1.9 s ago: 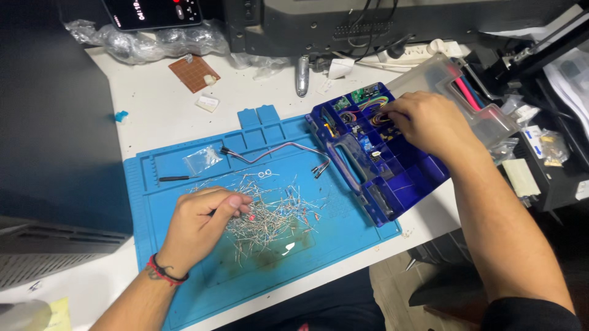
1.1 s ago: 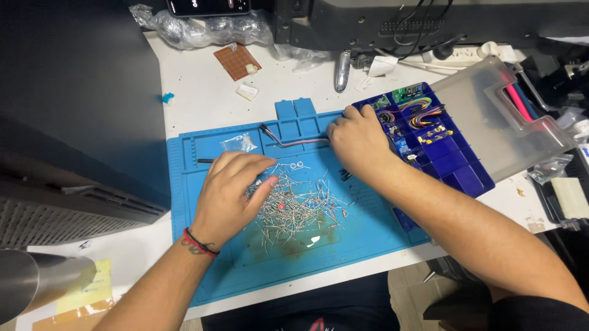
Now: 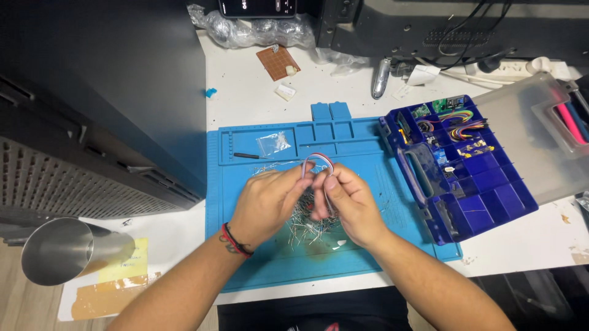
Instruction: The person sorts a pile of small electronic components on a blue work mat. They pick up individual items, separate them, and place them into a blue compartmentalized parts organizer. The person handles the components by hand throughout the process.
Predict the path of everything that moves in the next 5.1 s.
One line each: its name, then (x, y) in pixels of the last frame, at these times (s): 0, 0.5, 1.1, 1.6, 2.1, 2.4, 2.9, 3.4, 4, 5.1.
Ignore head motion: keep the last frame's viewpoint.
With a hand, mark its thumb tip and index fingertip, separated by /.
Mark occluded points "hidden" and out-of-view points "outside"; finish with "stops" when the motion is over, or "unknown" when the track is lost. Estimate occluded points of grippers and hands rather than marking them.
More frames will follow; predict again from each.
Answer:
multicolored ribbon jumper cable: (318, 157) (324, 170) (339, 181) (336, 176) (320, 179) (319, 175) (299, 170) (325, 196) (336, 223) (457, 120)
left hand: (307, 183)/(315, 166) (328, 207)/(327, 174) (330, 208)/(321, 207) (319, 189)/(310, 214) (303, 179)/(312, 204) (311, 195)/(329, 199) (304, 178)/(314, 172) (316, 210)/(308, 197) (328, 221)/(327, 219) (326, 225)/(330, 197)
right hand: (328, 177)/(313, 184) (325, 182)/(325, 177) (357, 171)/(350, 156) (358, 163)/(350, 154) (326, 172)/(318, 166) (334, 167)/(328, 162) (298, 203)/(294, 185) (324, 203)/(321, 189) (330, 223)/(329, 207) (453, 120)/(453, 119)

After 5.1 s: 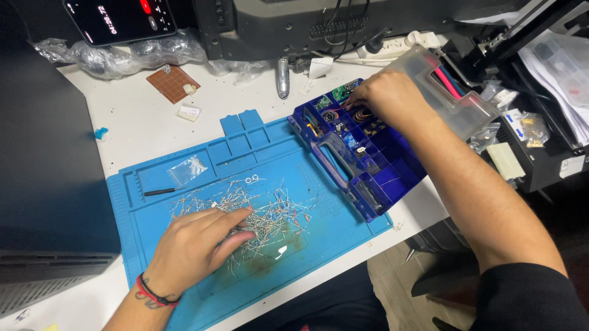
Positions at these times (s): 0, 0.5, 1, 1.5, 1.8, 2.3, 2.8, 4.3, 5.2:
multicolored ribbon jumper cable: (353, 104) (340, 106) (353, 101) stops
pile of wire leads and small components: (258, 213) (258, 213) (258, 213) (243, 216) (248, 214) (251, 219) (248, 223) stops
left hand: (253, 240)/(248, 212) (218, 208)/(211, 194) (184, 190)/(183, 180) (210, 227)/(220, 220) (223, 239)/(219, 235) (244, 220)/(242, 184) (247, 225)/(241, 203) (240, 220)/(233, 208) (235, 217)/(228, 207)
right hand: (352, 105)/(352, 103) (368, 116)/(345, 104) (363, 112)/(356, 94) (255, 296)/(245, 242) (263, 248)/(265, 216) (256, 173)/(257, 173) (254, 176)/(257, 177) (261, 172)/(262, 170) (247, 181)/(248, 178)

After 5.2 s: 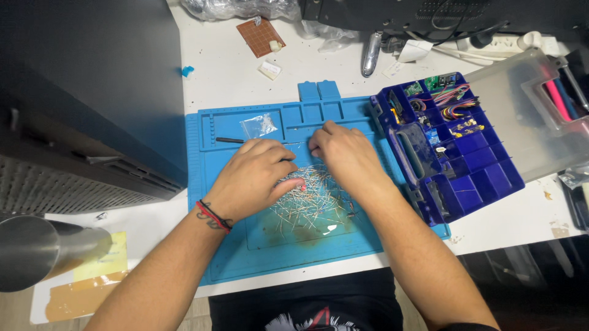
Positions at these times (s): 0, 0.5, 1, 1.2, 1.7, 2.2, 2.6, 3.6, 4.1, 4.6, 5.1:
pile of wire leads and small components: (307, 194) (307, 194) (307, 194) (307, 194) (307, 194) (307, 194) (307, 194) (303, 177) (311, 182) (314, 179) (314, 172)
small white ring: hidden hidden hidden hidden (455, 148) (442, 150) stops
small white ring: (313, 153) hidden hidden hidden (456, 149) (441, 158) stops
left hand: (300, 182)/(294, 172) (300, 181)/(294, 172) (299, 181)/(293, 171) (299, 181)/(293, 172) (298, 176)/(293, 165) (294, 166)/(291, 159) (274, 139)/(274, 122) (258, 142)/(260, 130) (292, 197)/(309, 178) (300, 191)/(301, 181) (317, 220)/(312, 216)
right hand: (316, 151)/(317, 149) (317, 143)/(321, 142) (316, 158)/(320, 142) (318, 159)/(316, 145) (461, 150)/(462, 145) (468, 150)/(461, 140) (390, 207)/(388, 190) (279, 237)/(270, 191) (332, 193)/(328, 170) (343, 213)/(337, 188) (356, 226)/(358, 212)

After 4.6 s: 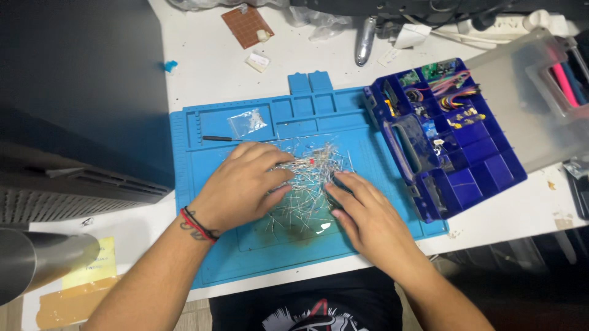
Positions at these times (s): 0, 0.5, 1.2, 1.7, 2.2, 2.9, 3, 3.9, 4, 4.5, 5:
pile of wire leads and small components: (304, 177) (305, 169) (290, 155) stops
left hand: (289, 190)/(290, 180) (308, 219)/(303, 214) (317, 214)/(315, 210) (318, 202)/(309, 191) (334, 196)/(330, 195) (319, 218)/(329, 195) (323, 217)/(339, 195) (324, 204)/(334, 192) (327, 210)/(342, 196) (328, 199)/(326, 192) (331, 206)/(325, 194)
right hand: (334, 211)/(328, 186) (348, 224)/(350, 210) (344, 215)/(347, 212) (341, 211)/(347, 200) (346, 205)/(351, 201) (374, 217)/(374, 203) (371, 220)/(368, 205) (361, 195)/(361, 195) (360, 194)/(361, 194) (345, 194)/(345, 193) (339, 195)/(344, 192)

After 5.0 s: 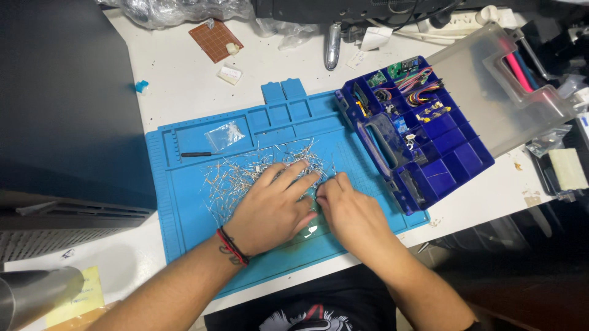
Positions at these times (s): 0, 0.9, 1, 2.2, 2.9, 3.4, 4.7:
tiny component with wire leads: (318, 190) (495, 169) (493, 171) hidden hidden hidden hidden
left hand: (314, 213)/(308, 202) (315, 198)/(309, 197) (315, 199)/(309, 197) (307, 187)/(306, 177) (314, 199)/(320, 193) (307, 191)/(311, 187) (316, 199)/(320, 192)
right hand: (322, 201)/(326, 197) (482, 177)/(477, 178) (487, 168)/(485, 166) (436, 222)/(430, 220) (344, 185)/(342, 178) (338, 174)/(340, 175) (374, 207)/(375, 202)

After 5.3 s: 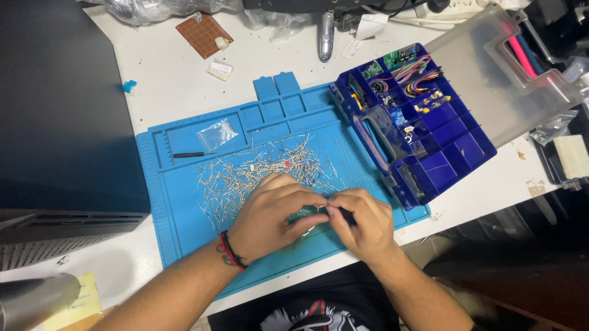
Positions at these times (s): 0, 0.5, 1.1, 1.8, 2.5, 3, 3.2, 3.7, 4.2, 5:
tiny component with wire leads: (326, 206) (329, 209) (326, 208) (327, 209) (329, 221) (434, 230) (492, 168) hidden hidden hidden
left hand: (326, 215)/(326, 202) (322, 212)/(328, 208) (319, 208)/(323, 204) (322, 210)/(327, 207) (322, 218)/(332, 220) (322, 227)/(326, 222) (320, 217)/(321, 210) (279, 183)/(305, 174) (309, 205)/(305, 188) (303, 198)/(301, 180)
right hand: (326, 205)/(327, 203) (334, 209)/(334, 209) (328, 213)/(334, 207) (329, 211)/(328, 204) (332, 216)/(325, 215) (468, 234)/(449, 238) (498, 173)/(499, 172) (484, 169)/(508, 153) (323, 196)/(319, 188) (322, 184)/(319, 178)

